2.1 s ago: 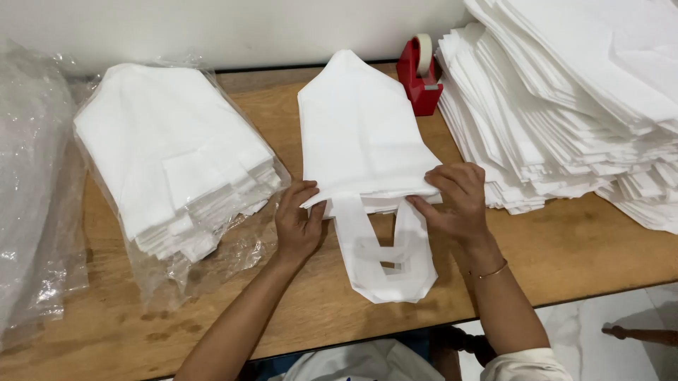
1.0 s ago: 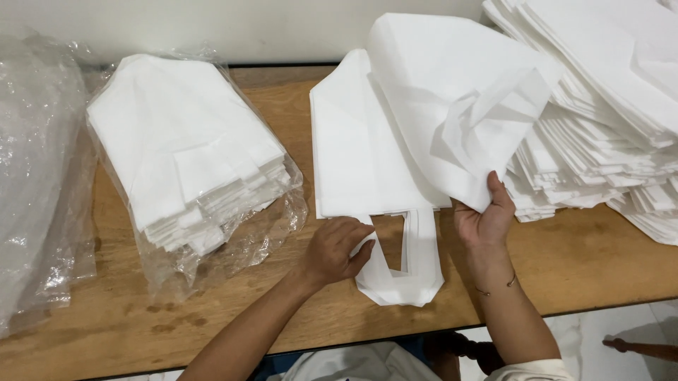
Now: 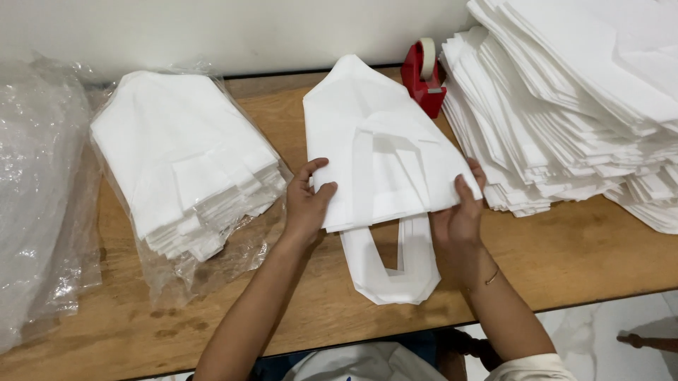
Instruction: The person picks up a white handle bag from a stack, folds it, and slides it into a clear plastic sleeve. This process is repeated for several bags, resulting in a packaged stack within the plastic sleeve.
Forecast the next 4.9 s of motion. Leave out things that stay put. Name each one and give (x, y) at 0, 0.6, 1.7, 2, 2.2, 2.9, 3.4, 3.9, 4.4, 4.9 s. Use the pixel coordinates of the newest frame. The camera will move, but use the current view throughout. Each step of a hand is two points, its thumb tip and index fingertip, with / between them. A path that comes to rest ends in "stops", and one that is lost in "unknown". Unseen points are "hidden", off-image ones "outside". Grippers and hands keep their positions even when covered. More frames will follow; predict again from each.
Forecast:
white handle bag: (376, 153) (364, 147) (367, 148) (368, 149) (368, 151) (306, 182) (307, 239) (270, 238) (194, 208) (159, 184)
clear plastic sleeve of bags: (189, 182) (189, 182) (189, 182) (189, 182) (189, 182) (183, 173) (169, 168) (169, 177) (173, 174) (164, 178)
left hand: (333, 187)/(326, 164) (347, 203)/(317, 154) (396, 244)/(394, 194) (401, 257)/(394, 199) (394, 250)/(394, 204) (174, 239)/(199, 212) (132, 189)/(164, 153) (152, 220)/(184, 171) (162, 228)/(188, 175) (182, 247)/(199, 208)
right hand: (459, 174)/(470, 160) (424, 188)/(453, 149) (399, 216)/(398, 190) (401, 208)/(397, 187) (408, 205)/(401, 187) (404, 249)/(401, 239) (422, 350)/(420, 347) (380, 355)/(373, 349) (271, 339)/(262, 336) (217, 241)/(205, 234)

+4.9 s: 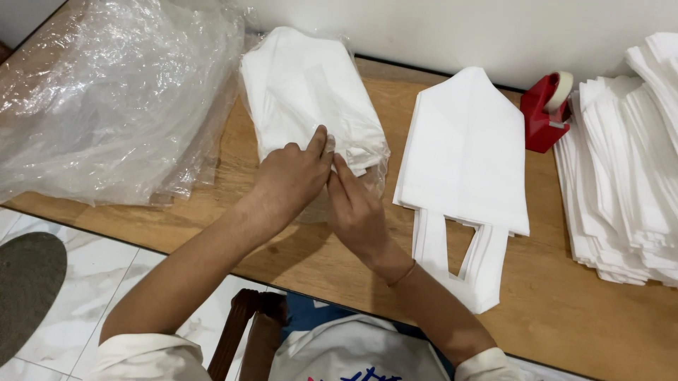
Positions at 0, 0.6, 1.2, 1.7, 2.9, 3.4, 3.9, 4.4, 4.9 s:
white handle bag: (312, 116) (313, 147) (345, 172) (339, 177) (335, 169) (322, 166) (315, 151) (312, 121) (305, 104)
left hand: (301, 176)/(324, 150) (301, 170)/(322, 149) (331, 190)/(345, 166) (334, 155)/(321, 141) (351, 115)/(332, 100) (356, 132)/(344, 119) (363, 143)/(348, 124) (340, 207)/(350, 157) (344, 171)/(345, 168)
right hand: (334, 180)/(327, 170) (323, 269)/(324, 206) (400, 211)/(377, 208) (409, 208)/(413, 182) (353, 241)/(374, 203) (343, 237)/(312, 219) (341, 220)/(313, 205) (336, 188)/(334, 165) (332, 166)/(310, 137)

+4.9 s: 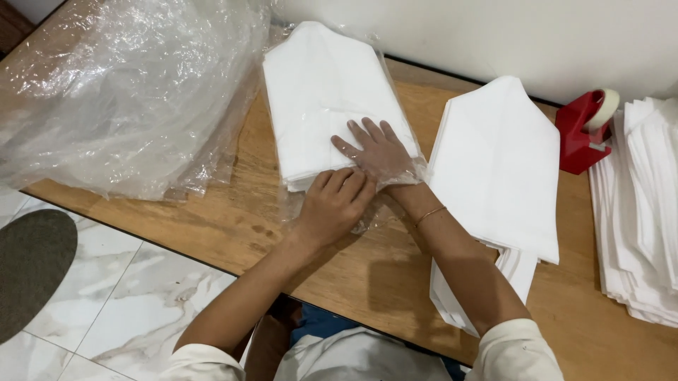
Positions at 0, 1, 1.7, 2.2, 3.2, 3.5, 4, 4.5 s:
white handle bag: (333, 108) (330, 100) (334, 95) stops
left hand: (370, 184)/(372, 181) (350, 196)/(356, 186) (341, 211)/(347, 196) (348, 210)/(354, 204) (349, 204)/(353, 193) (374, 223)/(380, 214) (472, 220)/(463, 190) (464, 212)/(450, 182)
right hand: (354, 172)/(333, 140) (330, 170)/(329, 143) (330, 186)/(330, 148) (344, 200)/(348, 188) (343, 205)/(344, 189) (355, 217)/(363, 218) (548, 210)/(560, 204) (548, 216)/(561, 215)

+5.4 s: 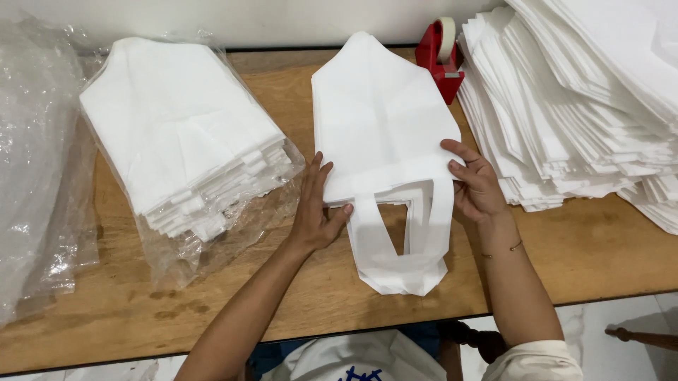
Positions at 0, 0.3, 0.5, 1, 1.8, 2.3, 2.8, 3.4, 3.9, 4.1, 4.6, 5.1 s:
white handle bag: (379, 125) (383, 120) (383, 111) (393, 98) (370, 108) (412, 72) (365, 116) (376, 119) (370, 125) (371, 123) (363, 119) (360, 110)
left hand: (350, 205)/(332, 165) (344, 186)/(339, 176) (335, 164)/(334, 154) (337, 123)/(340, 104) (354, 129)/(355, 135) (413, 203)/(429, 142) (377, 173)/(401, 160) (355, 171)/(339, 133) (350, 151)/(354, 136) (369, 176)/(372, 144) (377, 212)/(396, 139) (376, 202)/(392, 145)
right hand: (451, 164)/(447, 146) (466, 183)/(452, 139) (451, 174)/(477, 115) (474, 134)/(485, 114) (431, 160)/(431, 141) (440, 143)/(463, 131) (460, 120)/(432, 125) (436, 151)/(461, 124) (419, 163)/(444, 125) (412, 169)/(419, 131) (374, 192)/(392, 142) (405, 166)/(405, 136)

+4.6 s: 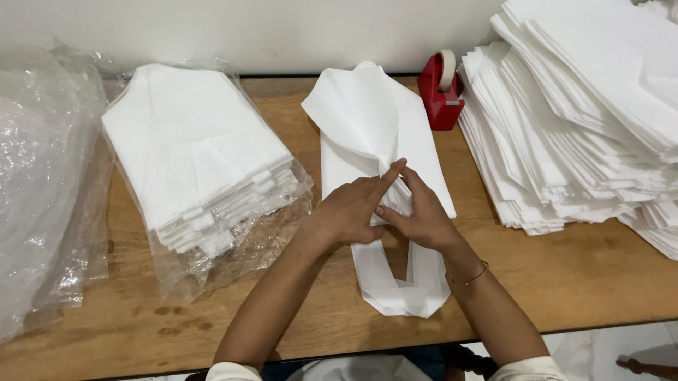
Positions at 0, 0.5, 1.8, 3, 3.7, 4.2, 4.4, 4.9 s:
white handle bag: (368, 143) (364, 135) (307, 250) (247, 248) (236, 215) (247, 219) (237, 209) (240, 216)
clear plastic sleeve of bags: (202, 175) (202, 175) (188, 180) (194, 177) (201, 178) (191, 180) stops
left hand: (379, 232)/(398, 162) (378, 222)/(395, 168) (199, 199)/(208, 169) (226, 191)/(256, 177) (243, 198)/(247, 173) (196, 239)/(193, 230) (205, 237)/(207, 227) (188, 245)/(182, 225)
right hand: (377, 212)/(395, 165) (407, 188)/(407, 160) (408, 360)/(411, 337) (297, 341)/(270, 328) (320, 274)/(296, 262) (340, 293)/(337, 279) (311, 306)/(290, 295) (319, 301)/(311, 292)

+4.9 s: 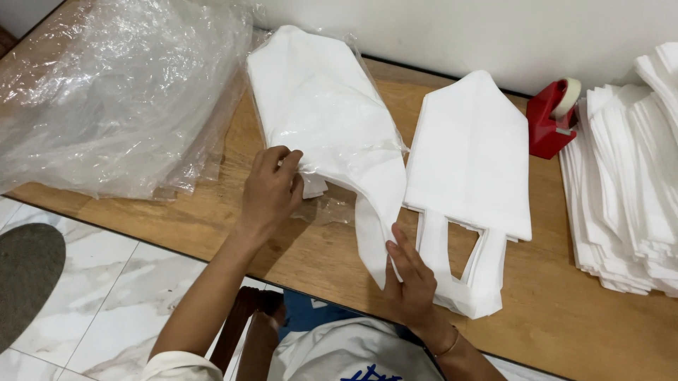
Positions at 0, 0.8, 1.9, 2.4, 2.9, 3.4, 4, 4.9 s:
white handle bag: (350, 161) (345, 164) (351, 190) (347, 174) (324, 122) (322, 112) (321, 115) (318, 103)
left hand: (294, 173)/(297, 154) (341, 211)/(321, 191) (315, 227)/(295, 199) (322, 267)/(281, 224) (339, 195)/(335, 161) (341, 167)/(344, 160) (344, 176)/(350, 167) (346, 180)/(353, 170)
right hand: (388, 257)/(389, 244) (380, 260)/(383, 243) (447, 205)/(435, 192) (390, 223)/(389, 212) (359, 169)/(369, 166) (341, 234)/(344, 200) (319, 180)/(311, 146) (316, 162)/(313, 139)

